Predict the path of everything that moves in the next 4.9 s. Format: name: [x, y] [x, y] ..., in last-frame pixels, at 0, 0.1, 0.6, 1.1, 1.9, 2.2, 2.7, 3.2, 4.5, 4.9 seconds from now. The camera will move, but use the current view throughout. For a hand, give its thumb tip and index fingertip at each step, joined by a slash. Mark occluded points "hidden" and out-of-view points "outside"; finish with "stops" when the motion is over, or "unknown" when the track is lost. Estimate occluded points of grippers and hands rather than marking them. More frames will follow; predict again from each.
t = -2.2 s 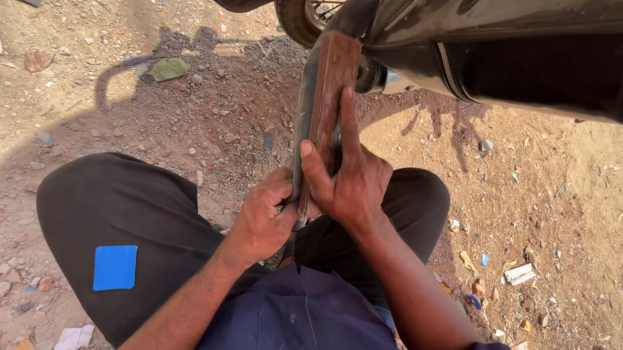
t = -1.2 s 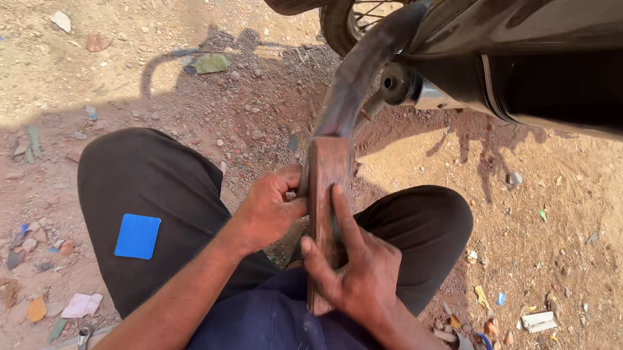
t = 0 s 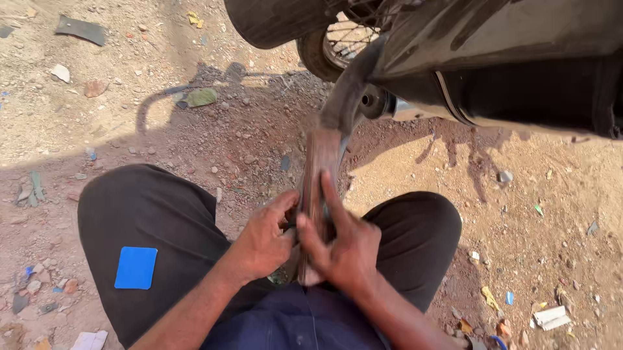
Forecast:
wooden sanding block: [319, 204] [339, 145] [345, 166] [314, 253] [324, 254] [356, 232] [336, 234] [370, 172] [378, 195] [377, 200]
black rubber inner tube: [337, 115] [326, 127] [318, 135] [316, 131] [323, 134] [317, 134] [331, 139] [338, 151] [336, 147] [332, 146]
left hand: [297, 228]/[302, 189] [300, 232]/[299, 207] [294, 227]/[297, 201] [299, 223]/[307, 210] [312, 226]/[319, 215] [308, 221]/[315, 212] [318, 232]/[326, 223] [318, 241]/[323, 236] [313, 236]/[327, 205] [307, 236]/[316, 212]
right hand: [298, 212]/[325, 161] [320, 165]/[354, 130] [322, 184]/[357, 146] [305, 243]/[330, 191] [328, 217]/[360, 180] [345, 208]/[378, 175] [325, 234]/[354, 189] [352, 191]/[385, 168] [367, 178]/[398, 156] [367, 179]/[396, 157]

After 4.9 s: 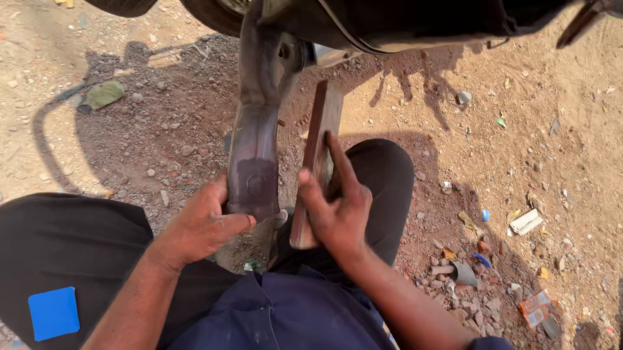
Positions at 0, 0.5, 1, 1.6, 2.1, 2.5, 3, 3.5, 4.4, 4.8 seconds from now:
wooden sanding block: [317, 163] [278, 224] [310, 134] [291, 211] [280, 188] [285, 180] [309, 122] [302, 170] [267, 235] [268, 193]
black rubber inner tube: [256, 115] [263, 113] [280, 126] [250, 112] [260, 114] [266, 115] [279, 124] [254, 110] [248, 108] [255, 98]
left hand: [253, 221]/[261, 192] [256, 226]/[272, 177] [271, 230]/[262, 177] [254, 220]/[246, 162] [265, 232]/[251, 170] [263, 233]/[251, 171] [262, 227]/[253, 168] [254, 222]/[238, 162] [248, 221]/[239, 167] [253, 222]/[241, 166]
right hand: [299, 144]/[328, 110] [284, 155]/[311, 115] [298, 147]/[325, 116] [275, 181]/[299, 137] [267, 159]/[291, 117] [275, 161]/[298, 121] [294, 136]/[321, 108] [282, 169]/[311, 128] [267, 150]/[291, 111] [262, 147]/[288, 109]

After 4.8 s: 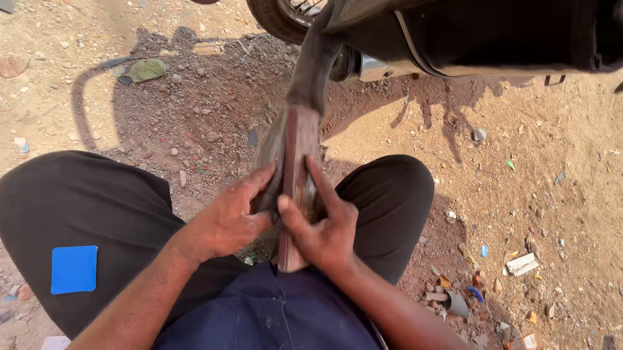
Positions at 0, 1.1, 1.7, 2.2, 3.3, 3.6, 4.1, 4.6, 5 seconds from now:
wooden sanding block: [297, 189] [282, 222] [316, 107] [313, 152] [313, 102] [289, 145] [297, 105] [308, 113] [305, 111]
black rubber inner tube: [300, 97] [285, 94] [294, 104] [282, 104] [288, 110] [317, 93] [274, 149] [280, 107] [277, 103]
left hand: [275, 214]/[273, 159] [269, 210]/[279, 164] [272, 211]/[270, 162] [262, 207]/[273, 166] [269, 210]/[273, 169] [266, 215]/[278, 180] [270, 212]/[273, 163] [264, 204]/[266, 150] [264, 202]/[270, 166]
right hand: [301, 143]/[329, 112] [275, 168]/[305, 124] [293, 133]/[327, 99] [290, 137]/[321, 98] [288, 129]/[317, 91] [271, 142]/[298, 100] [280, 132]/[310, 94] stops

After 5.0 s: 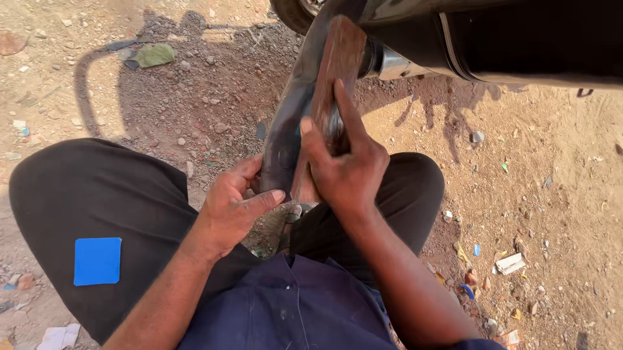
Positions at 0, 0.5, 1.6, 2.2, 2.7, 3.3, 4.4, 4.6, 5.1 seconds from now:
wooden sanding block: [328, 109] [294, 199] [321, 94] [287, 178] [315, 96] [311, 160] [332, 99] [294, 190] [318, 111]
black rubber inner tube: [297, 99] [294, 85] [290, 103] [307, 76] [289, 143] [287, 92] [301, 106] [307, 86] [297, 120]
left hand: [280, 198]/[285, 162] [276, 190]/[279, 160] [275, 189]/[275, 161] [281, 198]/[282, 154] [282, 201]/[283, 160] [273, 185]/[276, 149] [278, 193]/[277, 159] [279, 199]/[284, 158] [280, 201]/[284, 164]
right hand: [304, 133]/[337, 94] [274, 206]/[295, 150] [299, 127]/[332, 83] [264, 180]/[289, 129] [300, 116]/[331, 74] [289, 159]/[320, 112] [312, 132]/[344, 93] [287, 136]/[313, 90] [302, 134]/[331, 96]

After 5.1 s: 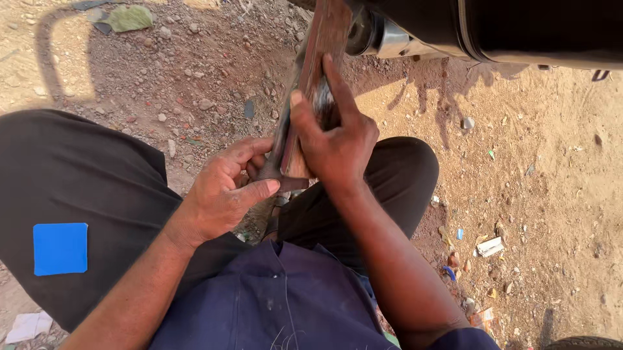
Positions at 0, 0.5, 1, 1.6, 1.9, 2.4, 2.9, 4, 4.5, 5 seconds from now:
wooden sanding block: [314, 87] [337, 82] [295, 176] [310, 71] [289, 129] [320, 64] [338, 79] [305, 81] [311, 84] [301, 165]
black rubber inner tube: [290, 97] [295, 79] [297, 54] [283, 100] [320, 47] [288, 100] [295, 81] [278, 94] [273, 78] [275, 62]
left hand: [271, 184]/[275, 145] [263, 172]/[267, 136] [264, 171]/[266, 132] [267, 178]/[275, 140] [270, 184]/[279, 137] [268, 182]/[276, 141] [253, 177]/[268, 128] [270, 179]/[274, 169] [263, 162]/[265, 150] [262, 159]/[269, 146]
right hand: [296, 113]/[329, 72] [303, 104]/[345, 61] [280, 115]/[313, 64] [292, 93]/[328, 50] [277, 106]/[307, 55] [298, 86]/[338, 43] [309, 101]/[346, 62] [281, 103]/[320, 61] [278, 127]/[318, 79] [273, 179]/[302, 125]

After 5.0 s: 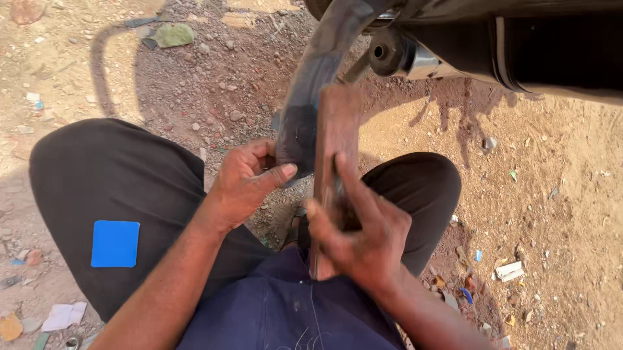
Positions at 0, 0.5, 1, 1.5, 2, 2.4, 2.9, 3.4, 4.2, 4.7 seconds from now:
wooden sanding block: [334, 181] [310, 188] [338, 106] [366, 96] [369, 130] [372, 114] [327, 195] [328, 168] [326, 168] [345, 105]
black rubber inner tube: [311, 83] [324, 78] [309, 146] [324, 104] [313, 94] [310, 91] [314, 86] [321, 78] [334, 78] [312, 113]
left hand: [293, 173]/[299, 160] [298, 183]/[306, 167] [305, 192]/[310, 168] [305, 197]/[315, 180] [301, 184]/[312, 161] [297, 181]/[309, 159] [302, 182]/[310, 162] [304, 191]/[319, 171] [303, 199]/[319, 169] [298, 197]/[319, 171]
right hand: [306, 193]/[338, 144] [299, 187]/[324, 139] [314, 131]/[351, 89] [335, 129]/[374, 93] [336, 155]/[378, 114] [339, 146]/[384, 106] [309, 206]/[340, 156] [307, 180]/[341, 132] [309, 179]/[336, 138] [328, 134]/[361, 97]

